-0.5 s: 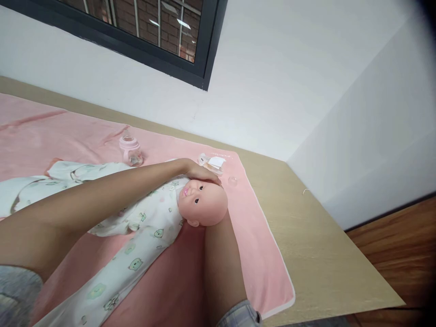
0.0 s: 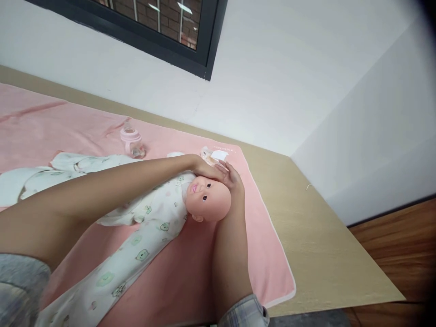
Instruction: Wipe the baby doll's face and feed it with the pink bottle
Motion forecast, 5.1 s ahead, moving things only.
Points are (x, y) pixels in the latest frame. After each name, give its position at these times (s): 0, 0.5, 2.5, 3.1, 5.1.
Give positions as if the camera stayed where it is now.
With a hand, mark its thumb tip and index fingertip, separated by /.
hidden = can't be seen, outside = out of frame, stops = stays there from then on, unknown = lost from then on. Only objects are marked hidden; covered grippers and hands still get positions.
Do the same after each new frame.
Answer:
baby doll in white printed pajamas: (147, 203) (148, 199) (144, 204) (141, 180) (139, 179)
white wipe: (219, 155) (219, 155) (184, 188) (191, 190) (197, 175)
left hand: (225, 188)/(221, 193) (212, 173)/(223, 173) (190, 190)/(184, 195) (189, 192)/(182, 199) (192, 177)/(199, 185)
right hand: (224, 162)/(220, 163) (227, 161)/(222, 159) (217, 160)/(209, 158) (212, 163)/(206, 160) (211, 162)/(209, 157)

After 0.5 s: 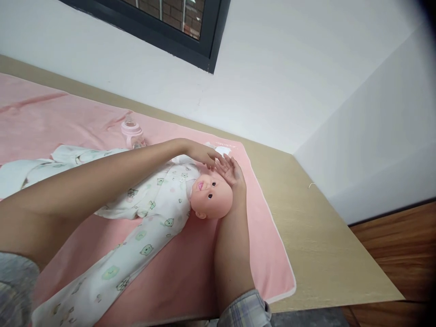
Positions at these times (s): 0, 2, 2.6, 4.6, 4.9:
baby doll in white printed pajamas: (150, 193) (146, 199) (143, 174) stops
white wipe: (223, 150) (186, 184) (193, 186) (199, 170) (199, 178)
left hand: (215, 169)/(226, 169) (193, 186)/(187, 191) (191, 187)/(184, 195) (194, 173)/(201, 181) (197, 180)/(199, 189)
right hand: (230, 157)/(224, 155) (219, 156)/(211, 154) (215, 159)/(208, 156) (214, 158)/(212, 153) (214, 158)/(212, 153)

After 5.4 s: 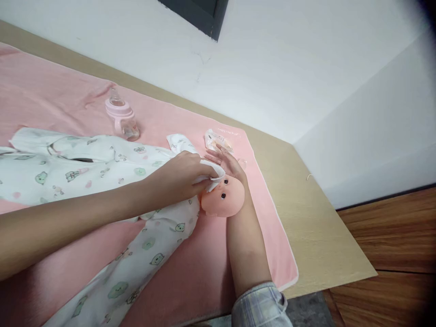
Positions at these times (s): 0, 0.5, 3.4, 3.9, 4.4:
baby doll in white printed pajamas: (136, 165) (136, 163) hidden (141, 180) (141, 180)
white wipe: (212, 174) (204, 172) (212, 171) (202, 161) (193, 147)
left hand: (208, 177)/(211, 185) (206, 177)/(210, 185) (205, 175)/(215, 183) (202, 169)/(201, 164) (180, 142)/(191, 148)

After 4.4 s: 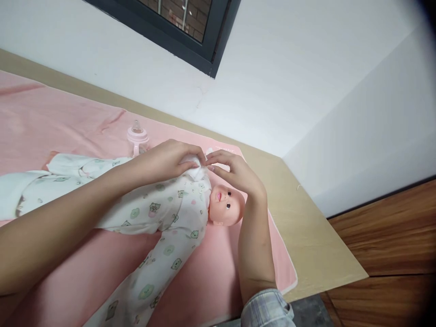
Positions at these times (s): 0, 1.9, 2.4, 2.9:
pink baby bottle: (138, 141) hidden hidden (173, 133)
white wipe: (196, 163) (223, 159) stops
clear bottle cap: hidden (241, 173) (240, 174) (250, 159)
right hand: (209, 167)/(200, 167) (239, 172)/(240, 168) (235, 176)/(243, 168) (243, 155)/(249, 154)

